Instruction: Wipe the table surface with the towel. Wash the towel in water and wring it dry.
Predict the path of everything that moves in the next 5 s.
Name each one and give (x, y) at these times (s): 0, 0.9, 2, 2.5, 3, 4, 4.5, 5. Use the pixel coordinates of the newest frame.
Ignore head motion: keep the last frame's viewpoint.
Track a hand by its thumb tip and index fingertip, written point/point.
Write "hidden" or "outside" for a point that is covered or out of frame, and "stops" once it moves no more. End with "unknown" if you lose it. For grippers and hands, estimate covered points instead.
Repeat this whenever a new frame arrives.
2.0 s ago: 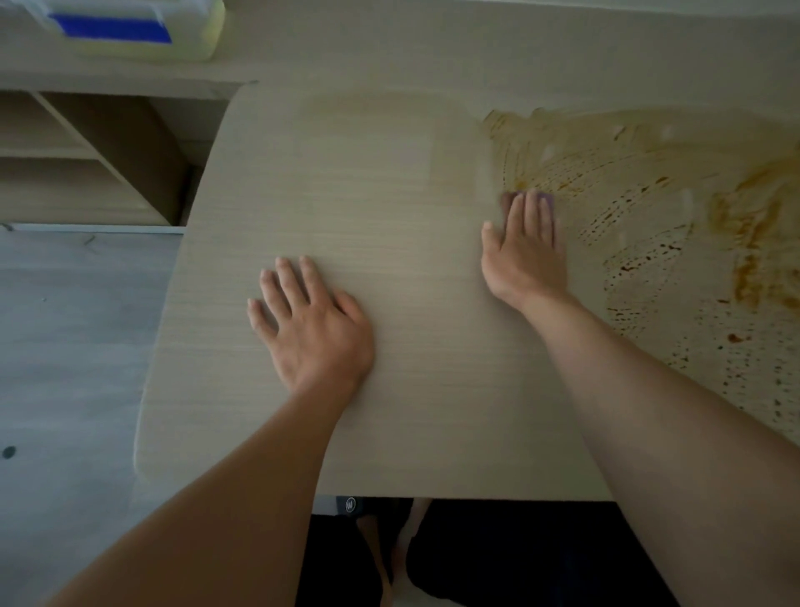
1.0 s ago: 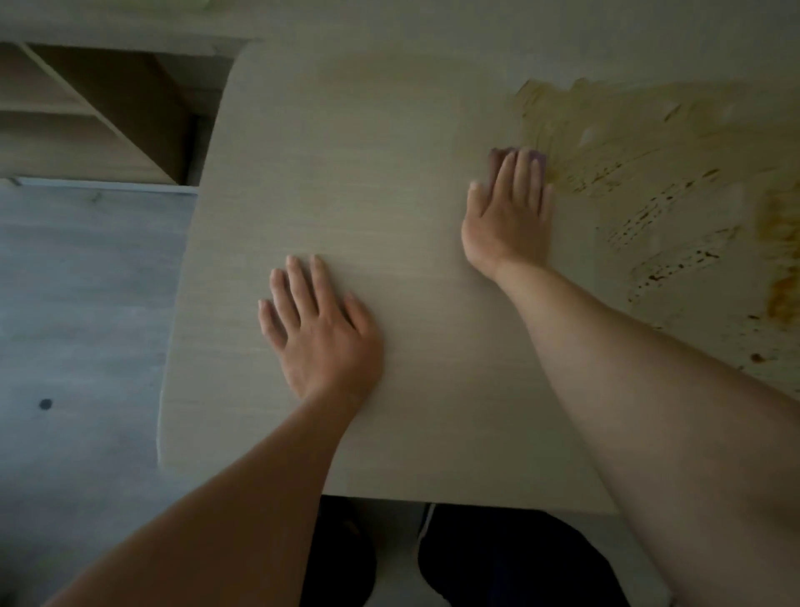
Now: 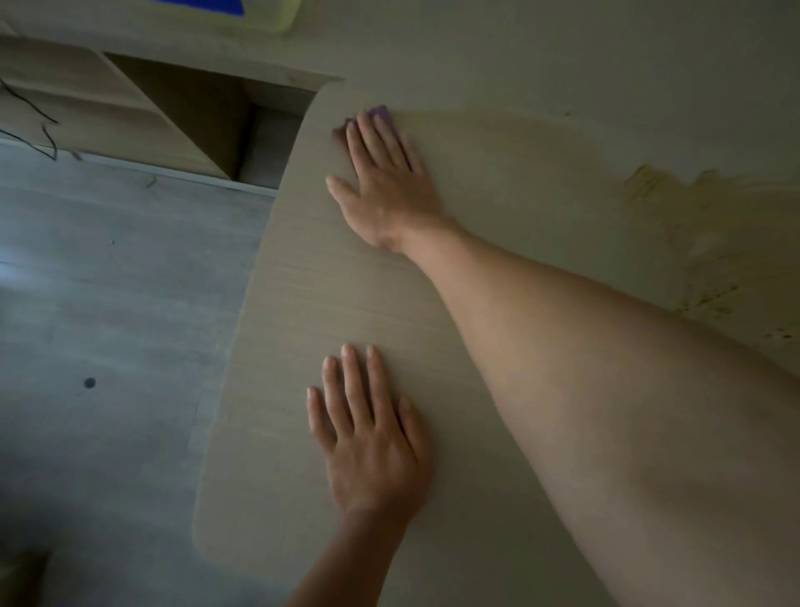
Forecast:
purple and gray towel: (364, 129) (374, 233) outside outside outside outside outside outside
left hand: (396, 403)/(362, 355) (297, 216)/(314, 222) outside outside outside outside outside outside
right hand: (334, 172)/(355, 119) (395, 206)/(382, 196) outside outside outside outside outside outside

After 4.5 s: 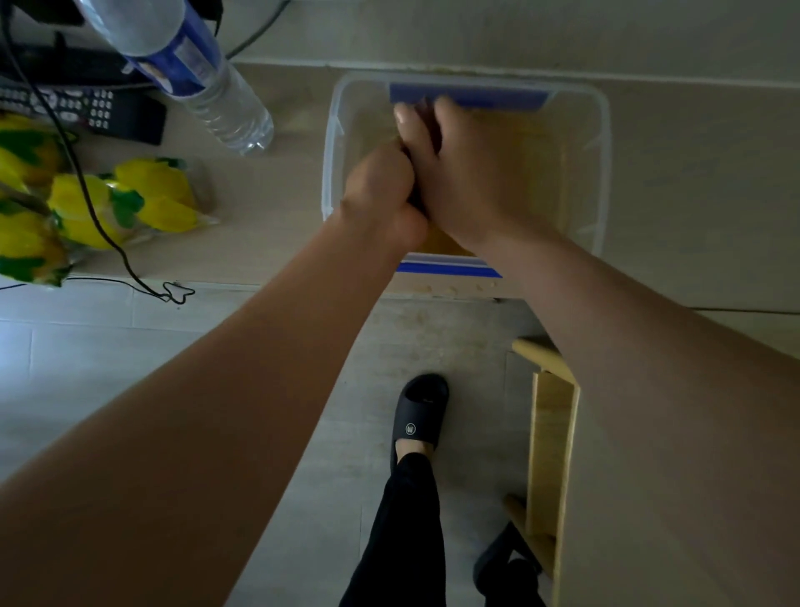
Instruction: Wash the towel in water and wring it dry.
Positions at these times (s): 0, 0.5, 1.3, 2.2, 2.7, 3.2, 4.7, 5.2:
purple and gray towel: (422, 148) (419, 189) (459, 188) (430, 189) (455, 185) (473, 173) (472, 176) (461, 201)
left hand: (413, 139)/(435, 129) (429, 145)/(449, 137) (430, 180)/(432, 176) (444, 170)/(472, 150) (436, 155)/(451, 156) (437, 135)/(454, 156) (440, 147)/(455, 148) (436, 183)/(427, 185)
right hand: (407, 109)/(417, 148) (446, 125)/(441, 168) (480, 146)/(503, 154) (455, 140)/(451, 180) (503, 134)/(492, 184) (499, 132)/(494, 167) (532, 108)/(513, 168) (489, 173)/(495, 191)

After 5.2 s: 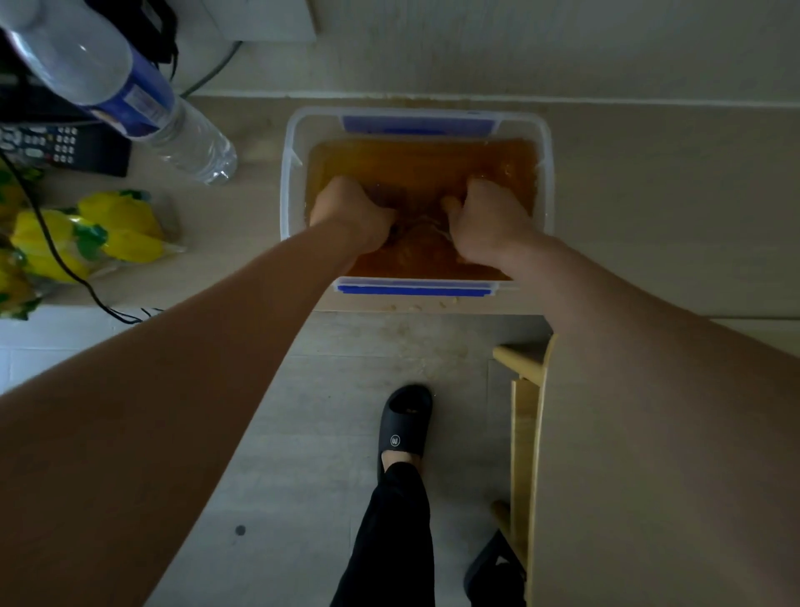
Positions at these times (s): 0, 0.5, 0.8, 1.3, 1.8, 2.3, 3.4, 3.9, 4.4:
purple and gray towel: (421, 221) (413, 190) (393, 207) (424, 180) (410, 203) (412, 176) (431, 175) (432, 192) (430, 179)
left hand: (396, 205)/(388, 207) (403, 164)/(421, 171) (402, 186)/(428, 175) (386, 164)/(402, 162) (367, 192)/(394, 158) (405, 158)/(433, 180) (438, 200)/(432, 217) (424, 204)/(414, 196) (446, 201)/(432, 217)
right hand: (446, 194)/(451, 212) (438, 151)/(425, 168) (413, 150)/(399, 183) (484, 118)/(468, 155) (445, 207)/(432, 184) (440, 156)/(444, 146) (449, 176)/(439, 131) (445, 203)/(461, 210) (448, 180)/(420, 133)

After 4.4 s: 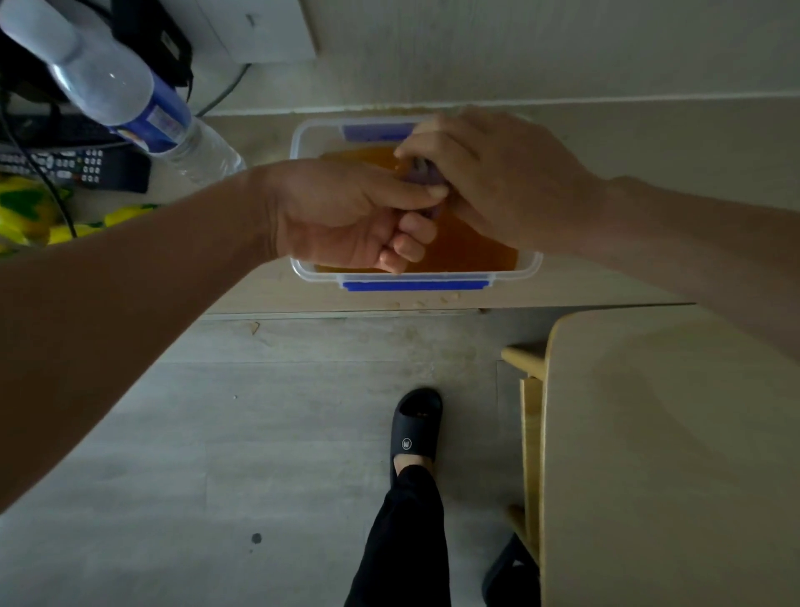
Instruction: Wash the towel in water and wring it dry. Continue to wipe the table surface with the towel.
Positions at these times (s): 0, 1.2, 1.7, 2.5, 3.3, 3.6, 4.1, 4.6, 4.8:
purple and gray towel: (425, 178) (449, 171) (667, 346) outside outside outside outside outside outside
left hand: (440, 197)/(428, 213) (443, 176)/(436, 184) (630, 345)/(661, 344) outside outside outside outside outside outside
right hand: (442, 178)/(414, 136) (457, 163)/(445, 167) (676, 354)/(658, 341) outside outside outside outside outside outside

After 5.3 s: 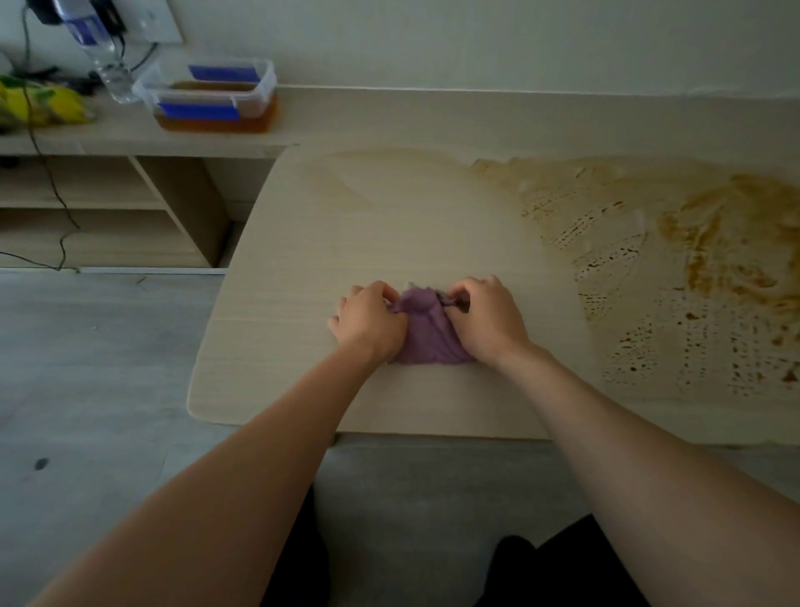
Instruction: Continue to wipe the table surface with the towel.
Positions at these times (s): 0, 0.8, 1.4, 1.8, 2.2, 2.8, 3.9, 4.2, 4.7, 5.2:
purple and gray towel: (426, 327) (431, 180) (422, 321) (419, 298) (412, 302) (361, 315) (244, 345) (408, 313) (491, 261) (352, 209)
left hand: (396, 316)/(399, 303) (384, 151)/(393, 132) (394, 338)/(397, 341) (381, 271)/(376, 259) (354, 284)/(343, 267) (281, 291)/(284, 268) (153, 316)/(175, 296) (235, 281)/(250, 270) (333, 262)/(307, 243) (343, 260)/(310, 240)
right hand: (447, 303)/(449, 299) (510, 126)/(505, 120) (479, 317)/(474, 319) (450, 267)/(450, 250) (396, 309)/(409, 271) (324, 327)/(340, 287) (207, 358)/(226, 313) (375, 320)/(405, 289) (460, 262)/(496, 242) (326, 214)/(348, 188)

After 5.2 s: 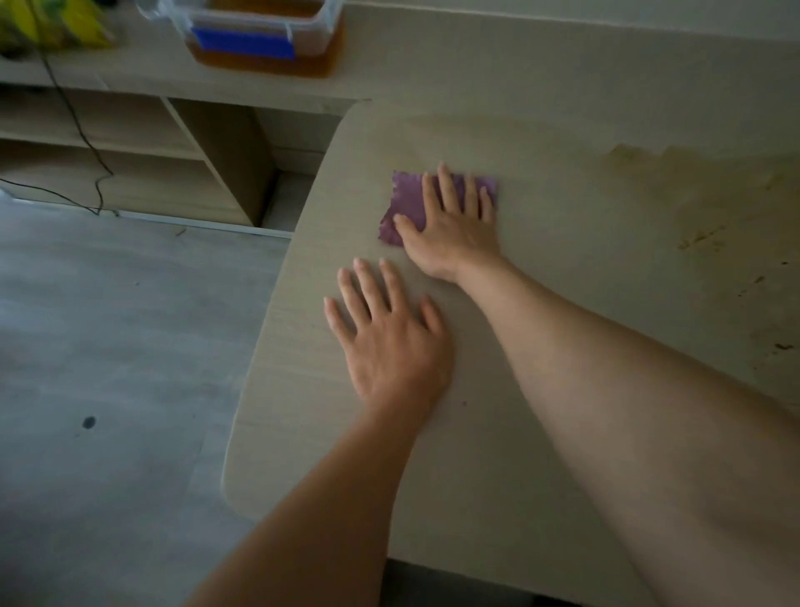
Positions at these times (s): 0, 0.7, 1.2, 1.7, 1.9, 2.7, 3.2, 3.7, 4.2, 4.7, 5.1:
purple and gray towel: (434, 208) (500, 142) (504, 175) (382, 135) (439, 129) (604, 310) (634, 496) (666, 537) (686, 547) (664, 564) (668, 547)
left hand: (422, 297)/(379, 258) (421, 295)/(376, 256) (421, 296)/(376, 259) (424, 294)/(379, 254) (423, 294)/(378, 256) (420, 300)/(381, 264) (536, 471)/(540, 420) (571, 538)/(580, 529) (627, 450)/(625, 453) (655, 465)/(664, 524) (658, 497)/(676, 496)
right hand: (400, 215)/(432, 176) (473, 144)/(506, 121) (481, 181)/(504, 151) (363, 137)/(377, 107) (421, 132)/(446, 106) (577, 313)/(609, 275) (600, 501)/(635, 434) outside/(691, 604) outside/(735, 545) (720, 520)/(730, 491) (712, 545)/(682, 518)

